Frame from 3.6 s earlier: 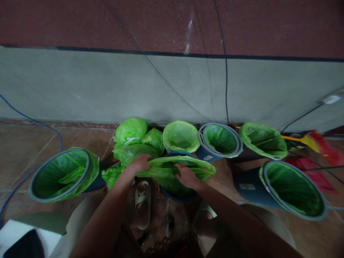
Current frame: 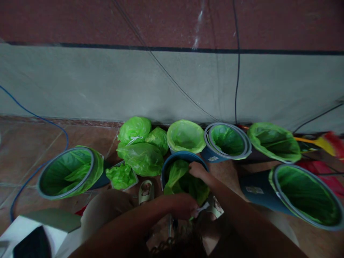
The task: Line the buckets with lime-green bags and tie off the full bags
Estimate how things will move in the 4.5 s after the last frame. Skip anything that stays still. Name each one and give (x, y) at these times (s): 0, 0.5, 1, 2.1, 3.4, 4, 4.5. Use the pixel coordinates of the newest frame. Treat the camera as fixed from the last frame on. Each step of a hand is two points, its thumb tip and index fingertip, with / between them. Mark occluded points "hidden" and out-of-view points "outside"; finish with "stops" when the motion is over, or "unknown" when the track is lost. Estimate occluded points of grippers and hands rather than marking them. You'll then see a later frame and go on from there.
lime-green bag with white drawstring: (184, 184) (187, 181) (188, 172) (192, 185) (188, 178) (187, 179) (188, 182)
left hand: (196, 217)/(191, 219) (197, 213)/(192, 216) (200, 184)/(201, 192) (201, 167)/(203, 172) (190, 159)/(188, 161) (192, 154)/(189, 161) (195, 162)/(194, 165)

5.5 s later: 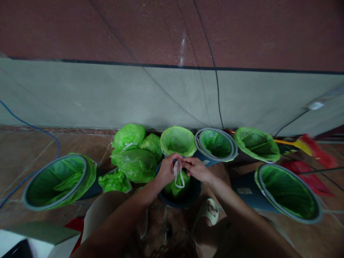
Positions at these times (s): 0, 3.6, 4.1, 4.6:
lime-green bag with white drawstring: (177, 185) (126, 148) stops
dark blue bucket: (178, 188) (169, 181) (177, 180) (179, 180)
left hand: (183, 164)/(183, 162) (147, 150)/(144, 146) (165, 172)/(164, 164) (177, 196)/(180, 186)
right hand: (180, 164)/(179, 167) (157, 179)/(153, 174) (185, 200)/(184, 194) (188, 198)/(186, 193)

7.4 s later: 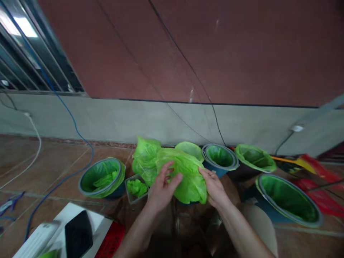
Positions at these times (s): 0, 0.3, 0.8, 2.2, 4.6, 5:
empty lime-green bag: (184, 176) (198, 195) (196, 192) (196, 190) (215, 193) (207, 176)
left hand: (179, 173)/(173, 162) (189, 183)/(185, 176) (167, 179)/(162, 175) (155, 185)/(155, 183) (162, 194)/(163, 192) unknown
right hand: (198, 168)/(193, 169) (208, 178)/(203, 177) (242, 185)/(241, 180) (250, 212)/(242, 218) (283, 207)/(275, 194) (286, 208)/(280, 196)

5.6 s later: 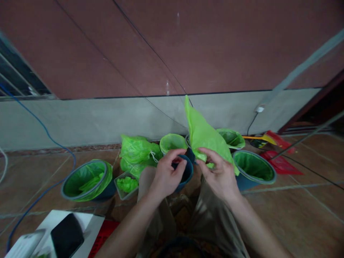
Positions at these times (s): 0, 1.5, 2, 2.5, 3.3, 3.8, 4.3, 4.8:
empty lime-green bag: (207, 140) (250, 183) (230, 161) (236, 159) (239, 197) (233, 170) (240, 167) (240, 168)
left hand: (184, 161)/(185, 152) (172, 136)/(173, 136) (172, 133)/(172, 134) (172, 134)/(172, 135) (203, 129)/(203, 122) (211, 173)/(206, 170) (189, 167)/(191, 161) (189, 170)/(190, 170)
right hand: (199, 160)/(198, 150) (209, 186)/(205, 182) (206, 177)/(210, 167) unknown

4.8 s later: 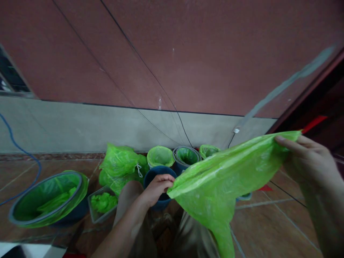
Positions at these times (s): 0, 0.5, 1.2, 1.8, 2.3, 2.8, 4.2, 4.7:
empty lime-green bag: (220, 185) (220, 188) (213, 188) (213, 186) (211, 183) (211, 157) (167, 211) (163, 213)
left hand: (175, 186)/(177, 186) (174, 199)/(172, 195) (161, 183)/(161, 185) (163, 185)/(161, 185) (150, 179)/(149, 176) (141, 146)/(143, 141) unknown
right hand: (271, 138)/(274, 137) (262, 141)/(264, 139) (257, 146)/(262, 143) (257, 150)/(263, 146) (264, 152)/(276, 149) (261, 189)/(273, 186) (169, 184)/(170, 178) (188, 172)/(188, 171)

